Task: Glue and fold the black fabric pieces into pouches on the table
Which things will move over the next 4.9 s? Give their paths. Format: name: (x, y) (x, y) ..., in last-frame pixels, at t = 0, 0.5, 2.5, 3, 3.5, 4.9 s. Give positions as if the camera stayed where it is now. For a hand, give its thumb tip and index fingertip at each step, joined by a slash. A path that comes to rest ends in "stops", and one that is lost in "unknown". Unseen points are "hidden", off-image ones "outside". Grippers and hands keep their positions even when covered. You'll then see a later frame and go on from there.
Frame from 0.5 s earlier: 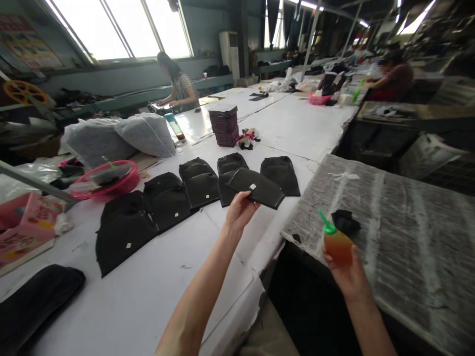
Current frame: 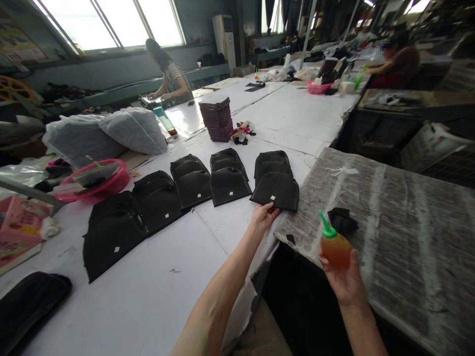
amber glue bottle with green nozzle: (335, 248) (335, 250) hidden hidden (233, 264) (211, 288)
black fabric pouch piece: (37, 300) (37, 300) (37, 300) (45, 294) (138, 333) (164, 300)
left hand: (274, 204)/(269, 197) (274, 202)/(272, 196) outside (22, 324)/(12, 322) (97, 337)/(99, 348) (99, 271)/(108, 270)

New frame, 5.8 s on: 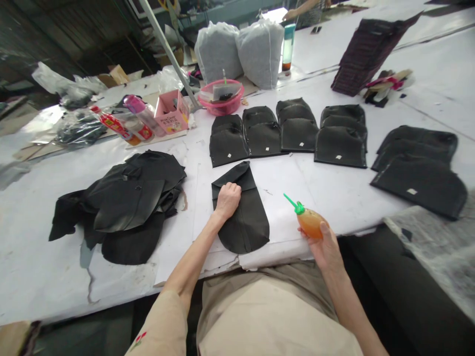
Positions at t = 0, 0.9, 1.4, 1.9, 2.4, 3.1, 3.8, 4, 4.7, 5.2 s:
amber glue bottle with green nozzle: (311, 222) (312, 216) (300, 199) (296, 198) (296, 197) (298, 201) (305, 218) (309, 225) (315, 239) (318, 245)
black fabric pouch piece: (242, 212) (254, 220) (254, 220) stops
left hand: (238, 192)/(239, 196) (264, 202)/(263, 196) (271, 215)/(265, 197) (270, 215)/(265, 197) (270, 215)/(265, 196) (270, 215)/(265, 196) (269, 214)/(265, 196) (269, 215)/(264, 196) (271, 225)/(271, 209) (271, 240)/(273, 234)
right hand: (321, 222)/(311, 215) (315, 216)/(320, 213) (292, 203)/(305, 190) (289, 204)/(299, 189) (288, 202)/(298, 188) (290, 206)/(302, 191) (298, 224)/(309, 207) (301, 231)/(312, 213) (308, 245)/(321, 229) (310, 253)/(324, 235)

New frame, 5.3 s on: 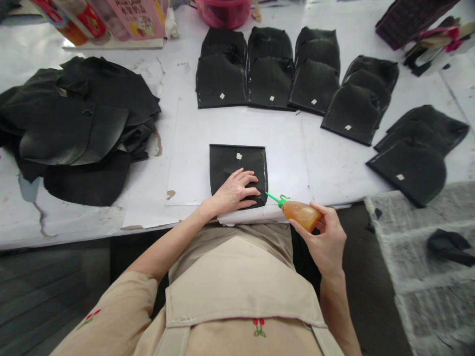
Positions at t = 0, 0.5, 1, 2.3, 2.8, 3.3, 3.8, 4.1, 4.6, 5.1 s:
amber glue bottle with green nozzle: (301, 215) (301, 223) (302, 216) (301, 221) (298, 220) (292, 220) (287, 223) (286, 221) (282, 222) (274, 222)
black fabric pouch piece: (238, 176) (238, 175) (238, 175) (241, 169) (241, 169) (241, 169) (239, 167) stops
left hand: (255, 201)/(257, 195) (254, 201)/(257, 195) (253, 200)/(256, 196) (262, 186)/(264, 182) (262, 186)/(264, 182) (252, 188)/(255, 181) (247, 188)/(251, 180) (247, 186)/(251, 178) (241, 188)/(249, 180) (242, 188)/(250, 179)
right hand: (292, 219)/(309, 205) (294, 229)/(310, 213) (296, 224)/(307, 207) (292, 225)/(312, 215) (289, 225)/(308, 214) (284, 226)/(301, 214) (278, 228)/(296, 214) (278, 227)/(295, 212) (275, 229)/(292, 214) (266, 229)/(281, 214)

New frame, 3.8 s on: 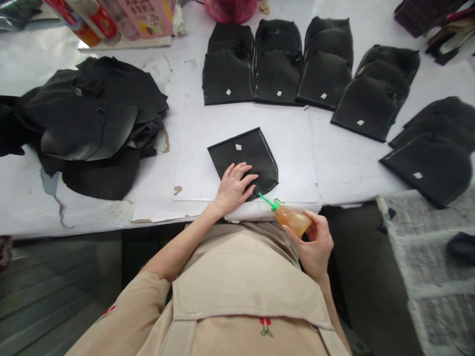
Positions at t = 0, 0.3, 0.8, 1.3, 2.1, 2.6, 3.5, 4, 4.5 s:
amber glue bottle with green nozzle: (293, 221) (292, 219) (288, 220) (279, 220) (310, 223) (318, 226) (309, 223) (299, 225) (283, 224)
black fabric pouch piece: (245, 164) (245, 162) (245, 162) (245, 162) (245, 162) (252, 166) stops
left hand: (253, 185)/(256, 177) (253, 183)/(257, 175) (247, 185)/(255, 177) (248, 185)/(255, 176) (258, 181)/(260, 170) (266, 188)/(267, 171) (270, 191)/(268, 170) (268, 187)/(268, 170) (246, 171)/(248, 165)
right hand: (284, 226)/(303, 212) (283, 225)/(301, 210) (280, 227)/(298, 212) (271, 227)/(288, 211) (314, 222)/(308, 211) (313, 226)/(332, 218) (297, 226)/(320, 216) (289, 228)/(311, 218) (274, 228)/(295, 215)

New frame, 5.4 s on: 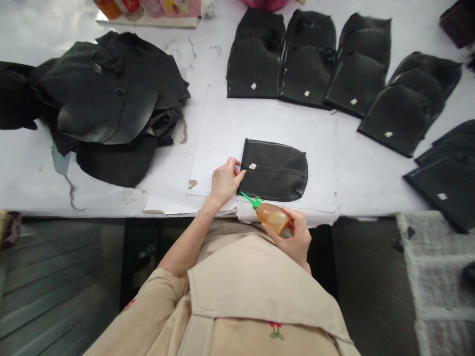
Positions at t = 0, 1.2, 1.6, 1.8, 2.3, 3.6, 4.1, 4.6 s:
amber glue bottle with green nozzle: (273, 219) (405, 235) (337, 221) (327, 224) (425, 253) (371, 216) (367, 213) (362, 212)
black fabric pouch piece: (274, 171) (295, 180) (293, 179) (294, 180) (284, 147) (264, 51) (262, 64) (262, 81)
left hand: (243, 172)/(241, 167) (266, 165)/(258, 163) (263, 167)/(266, 161) (263, 167)/(267, 160) (259, 143)/(261, 123) (250, 77)/(246, 47) (249, 85)/(245, 62) (252, 103)/(247, 87)
right hand: (264, 225)/(281, 209) (431, 240)/(407, 224) (332, 226)/(351, 215) (321, 229)/(339, 218) (472, 270)/(420, 236) (395, 215)/(372, 205) (392, 212)/(369, 201) (385, 211)/(363, 202)

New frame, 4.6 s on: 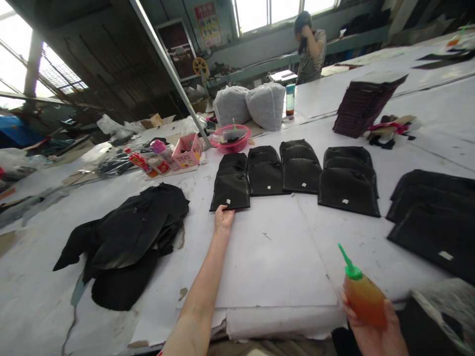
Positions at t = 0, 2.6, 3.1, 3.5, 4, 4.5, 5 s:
amber glue bottle with green nozzle: (364, 298) hidden hidden hidden (359, 302) (370, 309) (356, 307)
black fabric pouch piece: (128, 235) (128, 235) (111, 251) (241, 280) (245, 278) (251, 308) (238, 283)
left hand: (228, 206)/(224, 195) (152, 238)/(153, 238) (91, 242)/(103, 241) (222, 269)/(222, 263) (241, 302)/(241, 288) (224, 272)/(223, 278) (223, 258)/(225, 257)

